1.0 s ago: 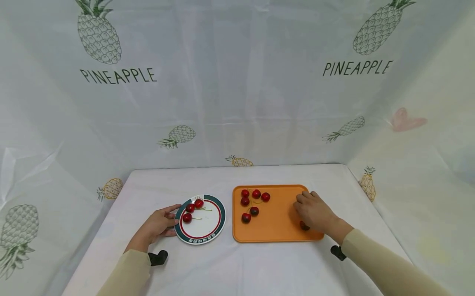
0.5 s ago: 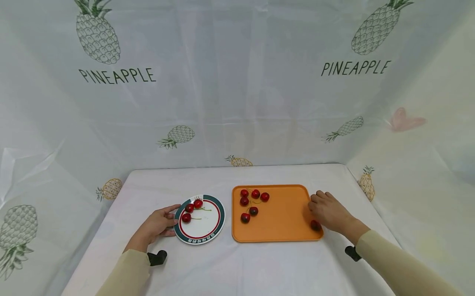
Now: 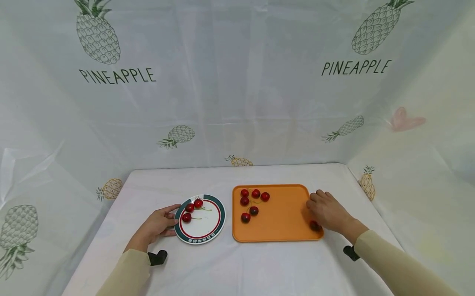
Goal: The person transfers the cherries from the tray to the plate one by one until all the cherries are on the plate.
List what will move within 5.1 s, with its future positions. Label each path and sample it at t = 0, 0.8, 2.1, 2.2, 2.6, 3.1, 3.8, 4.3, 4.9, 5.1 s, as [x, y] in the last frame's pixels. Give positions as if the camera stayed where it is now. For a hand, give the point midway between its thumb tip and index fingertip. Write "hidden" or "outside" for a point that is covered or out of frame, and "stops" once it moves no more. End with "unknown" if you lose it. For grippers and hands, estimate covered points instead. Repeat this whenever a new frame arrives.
red cherry: [315, 225] [314, 225] [296, 215] [294, 214] [279, 208] [248, 208] [197, 224] [189, 229] stops
right hand: [314, 213] [313, 219] [310, 223] [308, 221] [293, 215] [261, 212] [210, 229] [199, 231] stops

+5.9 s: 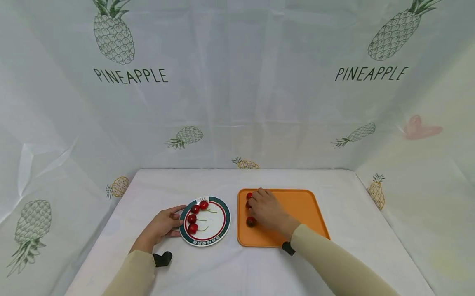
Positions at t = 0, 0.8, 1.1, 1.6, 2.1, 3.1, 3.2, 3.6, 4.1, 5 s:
red cherry: [271, 201] [271, 201] [271, 201] [271, 201] [271, 201] [272, 204] [271, 205] [266, 202] [240, 205] [206, 222]
right hand: [253, 210] [268, 212] [272, 213] [284, 217] [286, 214] [292, 209] [292, 208] [284, 207] [256, 206] [221, 221]

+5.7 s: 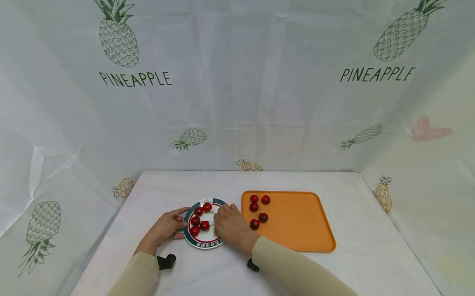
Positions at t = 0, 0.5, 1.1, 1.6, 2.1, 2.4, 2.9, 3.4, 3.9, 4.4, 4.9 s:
red cherry: [255, 224] [255, 224] [255, 224] [255, 224] [255, 224] [254, 225] [254, 226] [250, 214] [239, 212] [224, 213] [210, 214]
right hand: [219, 226] [221, 225] [254, 215] [259, 220] [267, 222] [265, 223] [265, 225] [262, 220] [252, 216] [235, 218] [220, 218]

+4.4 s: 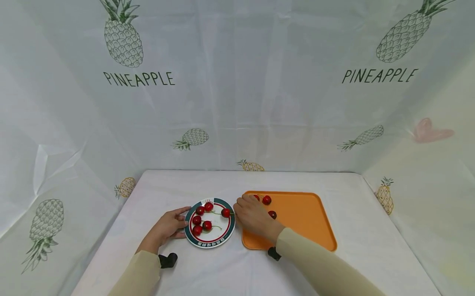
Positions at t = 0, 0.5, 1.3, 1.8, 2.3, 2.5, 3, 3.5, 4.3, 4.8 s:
red cherry: [226, 213] [211, 214] stops
right hand: [237, 218] [222, 218] [218, 219] [219, 220] [234, 218] [246, 220] [259, 225] [266, 223] [287, 228] [288, 239]

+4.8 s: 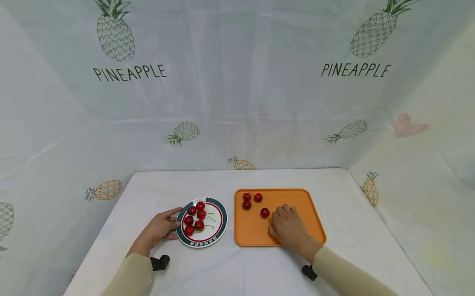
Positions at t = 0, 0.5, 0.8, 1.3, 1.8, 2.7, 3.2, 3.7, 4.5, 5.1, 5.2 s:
dark red cherry: [265, 213] [263, 212] [259, 204] [242, 202] [212, 215] [198, 228] stops
right hand: [277, 228] [277, 223] [274, 211] [258, 208] [226, 217] [212, 226] [213, 226] [213, 225] [243, 200] [258, 192] [257, 193]

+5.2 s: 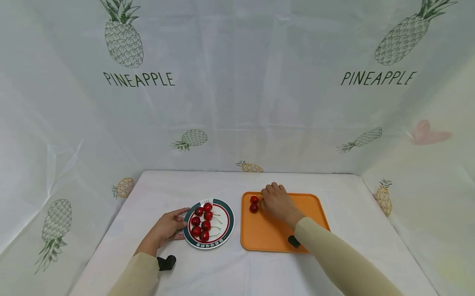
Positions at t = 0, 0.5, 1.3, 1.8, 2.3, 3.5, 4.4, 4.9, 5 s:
red cherry: [254, 208] [254, 208] [251, 212] [252, 212] [252, 212] [233, 210] [212, 219] stops
right hand: [267, 202] [263, 204] [262, 211] [264, 214] [265, 215] [244, 216] [222, 225] stops

